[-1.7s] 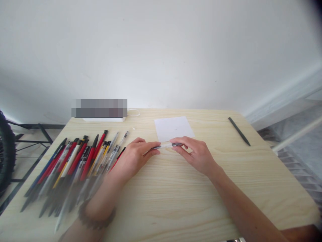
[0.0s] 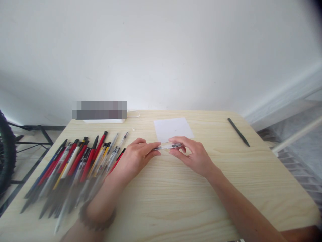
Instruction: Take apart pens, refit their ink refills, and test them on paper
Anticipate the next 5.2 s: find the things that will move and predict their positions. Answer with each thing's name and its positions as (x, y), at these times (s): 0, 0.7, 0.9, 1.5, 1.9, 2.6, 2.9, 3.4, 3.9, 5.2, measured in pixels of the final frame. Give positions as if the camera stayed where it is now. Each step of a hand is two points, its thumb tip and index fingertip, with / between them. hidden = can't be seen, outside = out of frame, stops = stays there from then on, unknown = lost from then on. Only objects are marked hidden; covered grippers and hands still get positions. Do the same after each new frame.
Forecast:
clear plastic pen: (166, 147) (170, 143) (170, 142) (172, 140) (174, 138) (198, 142) (200, 142) (197, 141) (196, 132) (193, 143)
small white sheet of paper: (173, 129) (173, 129) (173, 129) (173, 129) (173, 129) (173, 129) (173, 129) (173, 129) (175, 135) (173, 139)
left hand: (159, 152)/(160, 144) (156, 147)/(159, 142) (156, 146)/(157, 141) (153, 143)/(156, 136) (157, 147)/(159, 142) (163, 156)/(164, 149) (162, 153)/(164, 149) (163, 154)/(165, 142) (165, 156)/(168, 146) (165, 157)/(169, 150)
right hand: (172, 152)/(170, 145) (180, 141)/(182, 152) (181, 138)/(186, 154) (187, 133)/(192, 151) (195, 126)/(180, 132) (220, 126)/(216, 141) (223, 126)/(215, 141) (210, 123)/(207, 123) (195, 127)/(195, 132) (178, 141)/(185, 144)

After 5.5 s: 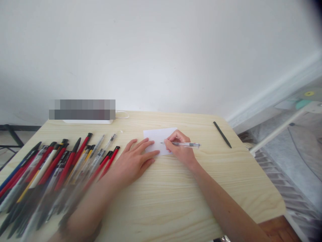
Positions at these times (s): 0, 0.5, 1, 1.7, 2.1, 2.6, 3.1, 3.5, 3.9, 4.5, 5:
clear plastic pen: (181, 144) (180, 144) (183, 141) (177, 145) (187, 142) (188, 143) (177, 142) (184, 137) (199, 131) (208, 133) (205, 139)
left hand: (154, 161)/(159, 153) (153, 160)/(160, 153) (153, 160)/(159, 153) (153, 160)/(159, 153) (154, 161)/(159, 155) (153, 161)/(158, 152) (152, 158)/(156, 148) (152, 157)/(154, 145) stops
right hand: (166, 142)/(171, 144) (167, 140)/(172, 144) (171, 138)/(175, 142) (167, 144)/(172, 147) (174, 141)/(179, 146) (173, 137)/(176, 141) (164, 142)/(164, 140) (179, 135)/(174, 130) (191, 129)/(190, 120) (201, 130)/(203, 124) (202, 132)/(198, 125)

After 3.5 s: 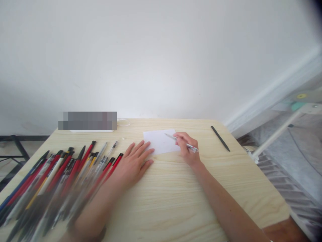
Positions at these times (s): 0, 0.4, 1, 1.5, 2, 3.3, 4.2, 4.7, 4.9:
clear plastic pen: (181, 142) (194, 135) (205, 137) (203, 143) (214, 133) (221, 136) stops
right hand: (177, 140)/(172, 135) (189, 134)/(188, 125) (199, 134)/(201, 128) (200, 136)/(197, 130) (209, 132)/(210, 133) (218, 132)/(220, 133) (217, 133)/(219, 131) (177, 141)/(175, 133) (170, 141)/(171, 132)

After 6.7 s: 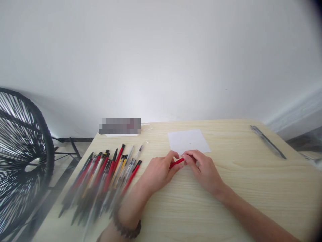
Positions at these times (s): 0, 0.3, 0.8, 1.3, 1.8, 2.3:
red pen with black grip: (172, 165) (179, 162) (191, 153) (194, 164) stops
left hand: (182, 165)/(181, 158) (180, 164)/(185, 153) (179, 162)/(180, 157) (181, 167)/(183, 164) (185, 170)/(180, 168) (180, 165)/(175, 168)
right hand: (186, 157)/(183, 158) (189, 156)/(185, 158) (208, 144)/(205, 147) (195, 167)/(188, 166) (195, 166)/(189, 162) (194, 165)/(188, 161)

